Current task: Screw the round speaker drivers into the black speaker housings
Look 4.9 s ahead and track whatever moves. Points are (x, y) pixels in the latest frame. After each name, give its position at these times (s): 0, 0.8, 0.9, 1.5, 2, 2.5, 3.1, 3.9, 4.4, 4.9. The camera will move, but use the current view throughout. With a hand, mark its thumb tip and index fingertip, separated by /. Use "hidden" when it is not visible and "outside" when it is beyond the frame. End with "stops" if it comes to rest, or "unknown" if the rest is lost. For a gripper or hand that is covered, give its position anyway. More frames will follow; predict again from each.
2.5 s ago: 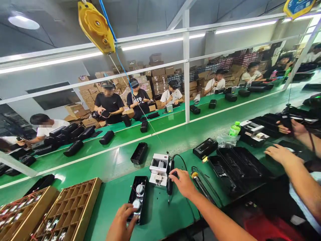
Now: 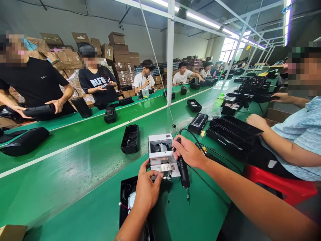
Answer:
small black-handled screwdriver: (175, 147) (168, 155) (169, 151) (168, 152) (170, 159) (173, 150) (177, 151) (175, 149) (174, 148) (173, 151)
empty black speaker housing: (130, 139) (130, 139) (130, 139) (130, 139) (130, 139) (130, 139) (130, 139) (119, 146) (81, 192) outside
left hand: (160, 173)/(163, 177) (161, 173)/(163, 177) (160, 173)/(163, 177) (160, 174)/(163, 177) (160, 174)/(163, 178) (159, 174)/(162, 178) (140, 151)/(140, 152) (126, 153)/(124, 152) unknown
right hand: (173, 141)/(174, 147) (165, 156)/(163, 152) (166, 155)/(164, 151) (164, 155)/(167, 157) (174, 163)/(165, 164) (166, 152)/(164, 148) (169, 150)/(171, 156) unknown

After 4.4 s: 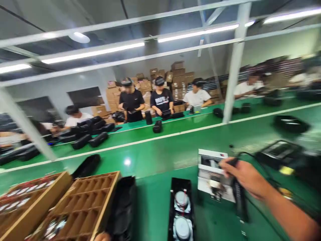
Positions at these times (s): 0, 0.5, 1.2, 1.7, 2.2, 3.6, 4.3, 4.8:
small black-handled screwdriver: (231, 165) (229, 168) (228, 167) (224, 167) (217, 170) hidden hidden hidden
empty black speaker housing: (147, 171) (128, 189) stops
right hand: (222, 163)/(223, 171) (221, 168)/(221, 158) (220, 165)/(223, 161) (216, 165)/(217, 161) (209, 167)/(211, 168) (225, 190)/(221, 191) stops

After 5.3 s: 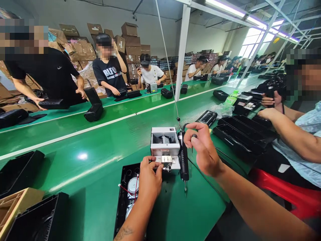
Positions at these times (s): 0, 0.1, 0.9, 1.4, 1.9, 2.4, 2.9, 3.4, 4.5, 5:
small black-handled screwdriver: hidden (188, 134) (172, 144) (169, 146) stops

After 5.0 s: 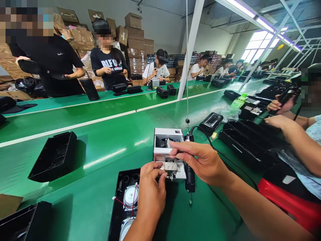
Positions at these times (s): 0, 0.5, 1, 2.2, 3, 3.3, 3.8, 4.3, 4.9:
small black-handled screwdriver: (178, 154) (177, 154) (178, 158) (205, 170) (205, 171) (204, 170) (197, 159) (189, 146) (184, 147)
right hand: (180, 155)/(170, 144) (176, 155)/(167, 144) (178, 159)/(166, 153) (177, 171)/(176, 172) (178, 171)/(177, 174) (178, 172)/(176, 173) (187, 169)/(176, 164) (191, 142)/(188, 137) (186, 144)/(182, 140)

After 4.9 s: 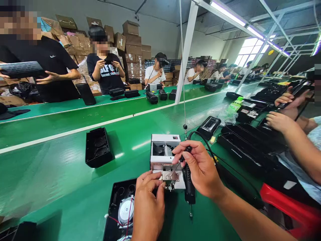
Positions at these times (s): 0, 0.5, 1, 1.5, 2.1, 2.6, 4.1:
small black-handled screwdriver: (183, 157) (183, 155) (174, 163) (173, 165) (184, 159) (177, 153) hidden
right hand: (184, 153)/(180, 148) (185, 151)/(181, 146) (173, 169)/(165, 159) (177, 166)/(163, 160) (183, 158)/(176, 145) (178, 148)/(171, 141) (174, 173)/(164, 162)

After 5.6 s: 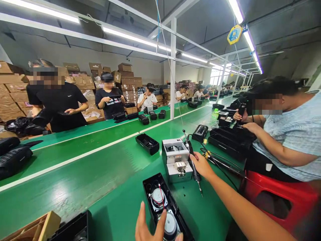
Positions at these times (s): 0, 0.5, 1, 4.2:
black corded electric screwdriver: (194, 164) (204, 175) (205, 165) (213, 138)
right hand: (189, 153)/(190, 153) (192, 177)/(195, 171) (194, 171)/(196, 167) (187, 148)/(190, 141)

